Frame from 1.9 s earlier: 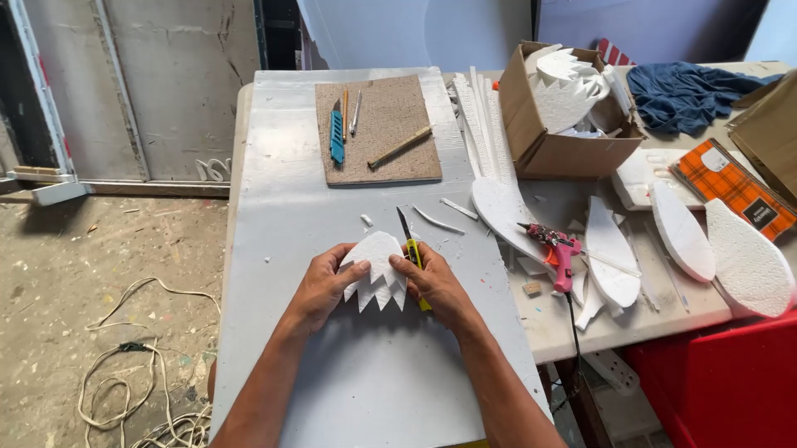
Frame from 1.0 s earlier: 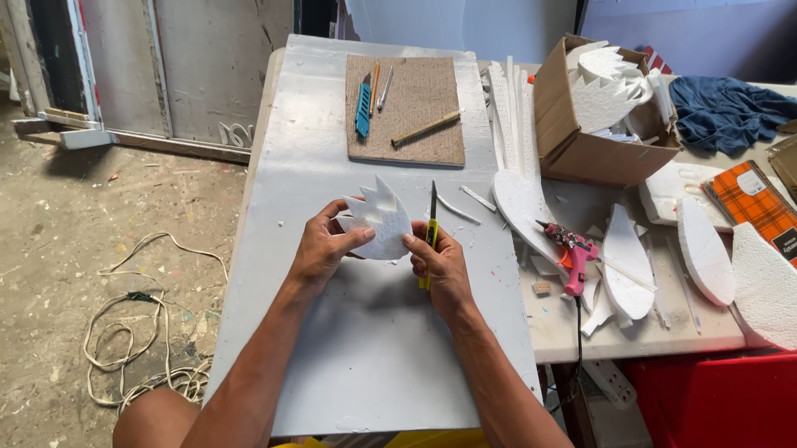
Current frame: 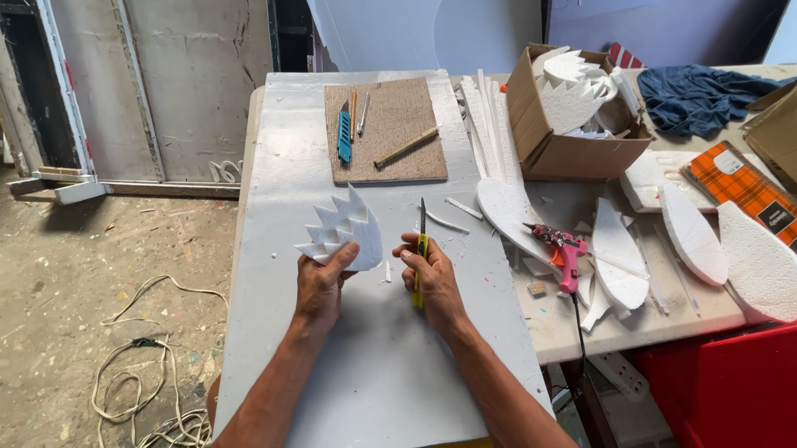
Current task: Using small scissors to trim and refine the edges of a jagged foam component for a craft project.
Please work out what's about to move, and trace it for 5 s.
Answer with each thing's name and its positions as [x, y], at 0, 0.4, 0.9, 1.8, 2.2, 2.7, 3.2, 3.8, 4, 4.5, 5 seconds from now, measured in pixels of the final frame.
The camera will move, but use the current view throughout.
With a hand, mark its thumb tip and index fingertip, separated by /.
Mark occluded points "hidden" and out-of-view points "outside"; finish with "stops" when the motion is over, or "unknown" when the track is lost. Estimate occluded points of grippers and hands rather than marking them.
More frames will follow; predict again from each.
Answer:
jagged white foam piece: [345, 233] [339, 228] [350, 237] [376, 278] [359, 308] stops
yellow utility knife: [422, 245] [407, 242] [400, 241] [420, 234] [398, 245] [403, 262] [392, 272] [381, 270] stops
left hand: [360, 241]/[352, 232] [349, 235]/[336, 229] [363, 241]/[350, 233] [309, 224]/[331, 216] [368, 294]/[371, 289] [369, 288]/[366, 287] [376, 295]/[375, 287] [372, 298]/[370, 294] [371, 298]/[369, 292] [367, 300]/[359, 287] [366, 300]/[352, 284]
right hand: [404, 252]/[402, 238] [401, 256]/[402, 237] [389, 250]/[384, 248] [407, 246]/[400, 243] [381, 258]/[383, 246] [409, 280]/[404, 257] [406, 279]/[392, 270] [403, 272]/[388, 273] [407, 269]/[392, 274] [411, 270]/[396, 277] [414, 273]/[397, 277]

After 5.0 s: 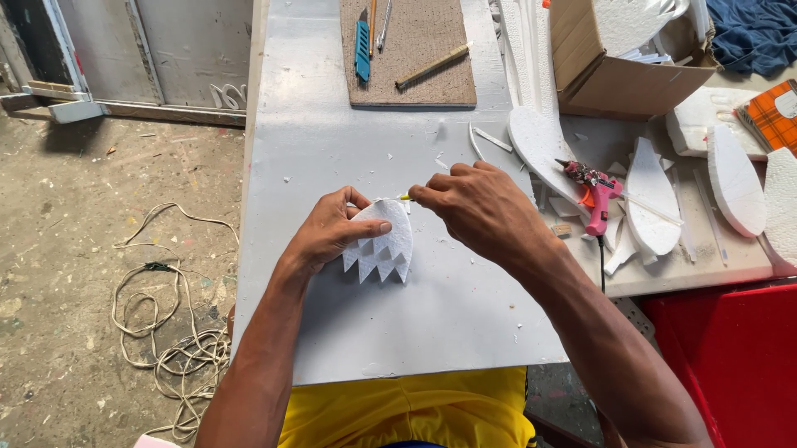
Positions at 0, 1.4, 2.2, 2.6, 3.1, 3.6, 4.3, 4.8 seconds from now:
jagged white foam piece: [381, 240] [380, 233] [383, 226] stops
yellow utility knife: [408, 197] [410, 195] [418, 191] [464, 175] [407, 188] [410, 189] [424, 175] [409, 188]
left hand: [387, 231]/[371, 214] [391, 227]/[372, 210] [390, 220]/[368, 203] [391, 213]/[373, 195] [396, 220]/[389, 201] [392, 223]/[353, 156] stops
right hand: [442, 203]/[423, 206] [442, 200]/[418, 201] [451, 202]/[421, 193] [486, 189]/[464, 176] [445, 194]/[414, 187] [447, 200]/[432, 200] [463, 190]/[440, 181] [445, 199]/[433, 199]

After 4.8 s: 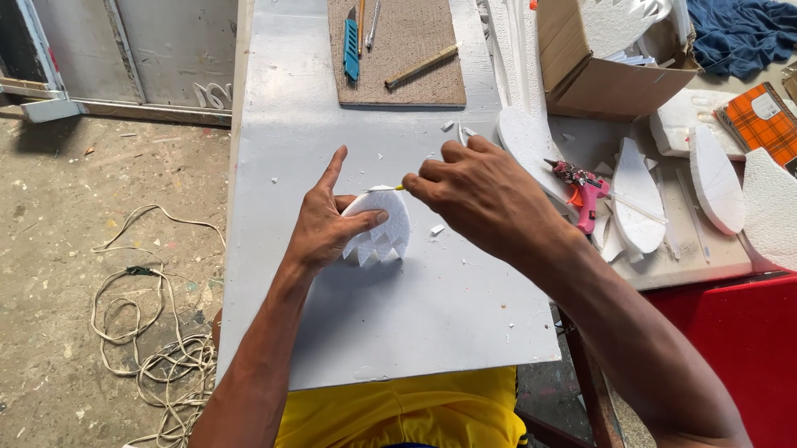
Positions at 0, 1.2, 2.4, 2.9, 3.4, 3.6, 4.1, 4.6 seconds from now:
jagged white foam piece: [377, 225] [379, 222] [374, 221] [372, 220] [372, 220] [374, 220] [367, 210] [369, 216]
yellow utility knife: [401, 188] [417, 171] [401, 184] [403, 184] [406, 184] [422, 187] [426, 175] [395, 178]
left hand: [382, 223]/[344, 156] [385, 214]/[378, 194] [387, 210]/[379, 196] [383, 208]/[378, 194] [382, 208]/[377, 192] [386, 208]/[378, 191] [374, 198]/[365, 184] [380, 201]/[372, 187]
right hand: [437, 199]/[426, 199] [453, 183]/[421, 173] [443, 188]/[412, 187] [441, 189]/[411, 186] [441, 190]/[408, 184] [457, 191]/[424, 184] [444, 194]/[430, 179] [419, 186]/[400, 177]

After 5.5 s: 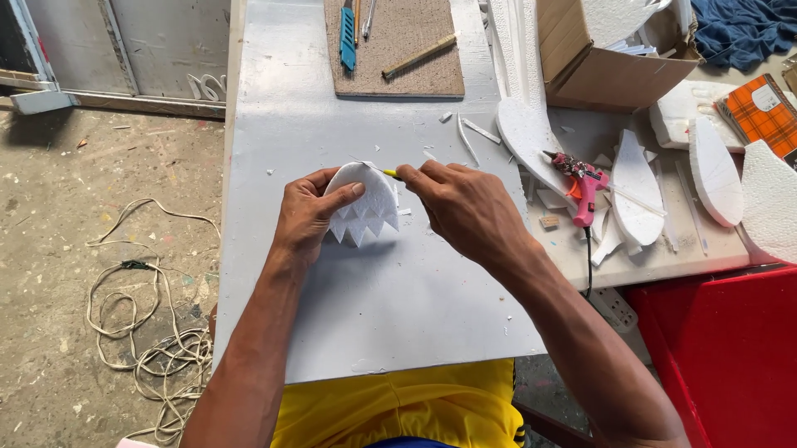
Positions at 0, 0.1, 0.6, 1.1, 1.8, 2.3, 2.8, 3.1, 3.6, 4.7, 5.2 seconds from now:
jagged white foam piece: [362, 203] [362, 204] [360, 201] [363, 204] [357, 198] [355, 197] [353, 193] [351, 193] [350, 192] [335, 180] [319, 172]
yellow utility knife: [392, 173] [398, 177] [394, 179] [399, 185] [394, 186] [399, 193] [405, 193] [398, 190] [398, 197] [407, 210] [431, 201]
left hand: [371, 190]/[361, 173] [371, 190]/[361, 172] [369, 189]/[359, 172] [379, 192]/[367, 184] [371, 187]/[359, 179] [369, 183]/[357, 176] [378, 189]/[357, 181] [375, 190]/[357, 184] [376, 187]/[355, 181] [358, 170]/[340, 166] [329, 154]/[315, 151]
right hand: [424, 187]/[398, 174] [431, 190]/[405, 178] [430, 194]/[402, 179] [431, 201]/[403, 180] [423, 202]/[407, 193] [425, 213]/[411, 200] [430, 211]/[416, 201] [422, 211]/[408, 194] [425, 219]/[407, 197] [427, 229]/[417, 216] [448, 218]/[436, 208]

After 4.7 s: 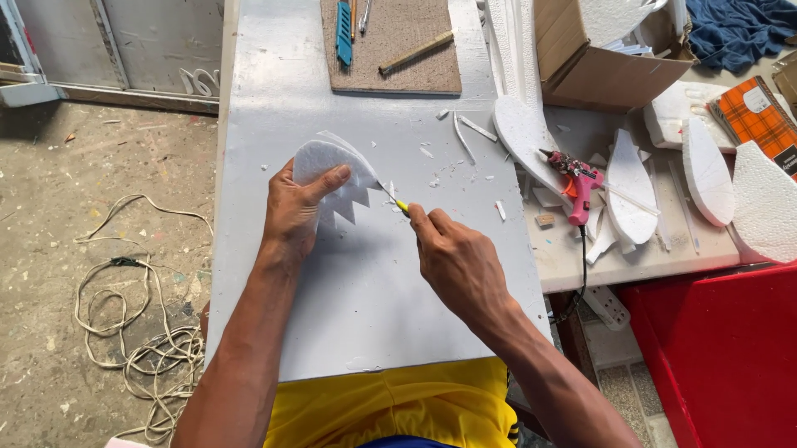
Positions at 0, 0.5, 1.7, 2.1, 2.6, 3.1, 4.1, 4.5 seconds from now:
jagged white foam piece: [331, 175] [315, 168] [350, 135] [342, 134] [374, 149] [383, 140] [346, 168] [344, 174]
yellow utility knife: [403, 207] [428, 198] [431, 130] [447, 127] [423, 125] [432, 122] [407, 142] [389, 165]
left hand: [355, 166]/[336, 161] [325, 149]/[311, 146] [343, 162]/[340, 160] [339, 161]/[336, 157] [338, 152]/[348, 140] [362, 162]/[351, 134] [344, 156]/[329, 126] [350, 159]/[341, 141]
right hand: [424, 226]/[414, 213] [445, 215]/[433, 205] [409, 151]/[408, 152] [428, 145]/[421, 139] [410, 151]/[415, 129] [417, 146]/[423, 126] [407, 164]/[409, 152] [402, 184]/[396, 167]

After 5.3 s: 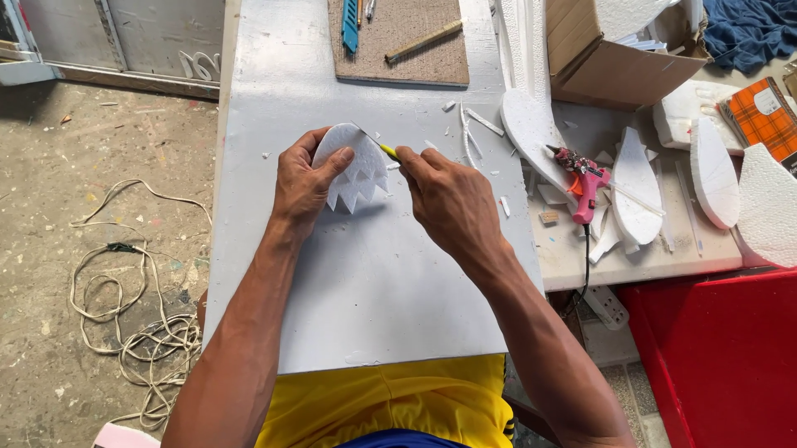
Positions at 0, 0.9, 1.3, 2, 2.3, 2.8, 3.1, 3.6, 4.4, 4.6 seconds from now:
jagged white foam piece: [351, 167] [349, 164] [348, 163] [345, 176] [346, 174] [344, 173] [343, 172] [341, 170] [331, 164] [333, 166]
yellow utility knife: [390, 151] [394, 160] [394, 164] [394, 174] [392, 176] [393, 180] [395, 183] [393, 182] [403, 198] [397, 190]
left hand: [359, 149]/[348, 130] [356, 148]/[347, 129] [355, 147]/[346, 128] [369, 161]/[348, 147] [369, 158]/[347, 147] [368, 158]/[348, 146] [366, 154]/[348, 143] [365, 153]/[347, 141] [350, 146]/[331, 134] [350, 148]/[332, 134]
right hand: [408, 167]/[396, 159] [411, 177]/[401, 166] [411, 182]/[403, 172] [412, 192]/[402, 180] [409, 194]/[401, 186] [412, 201]/[403, 189] [413, 201]/[405, 193] [409, 199]/[402, 192] [418, 216]/[409, 205] [413, 208]/[405, 197]

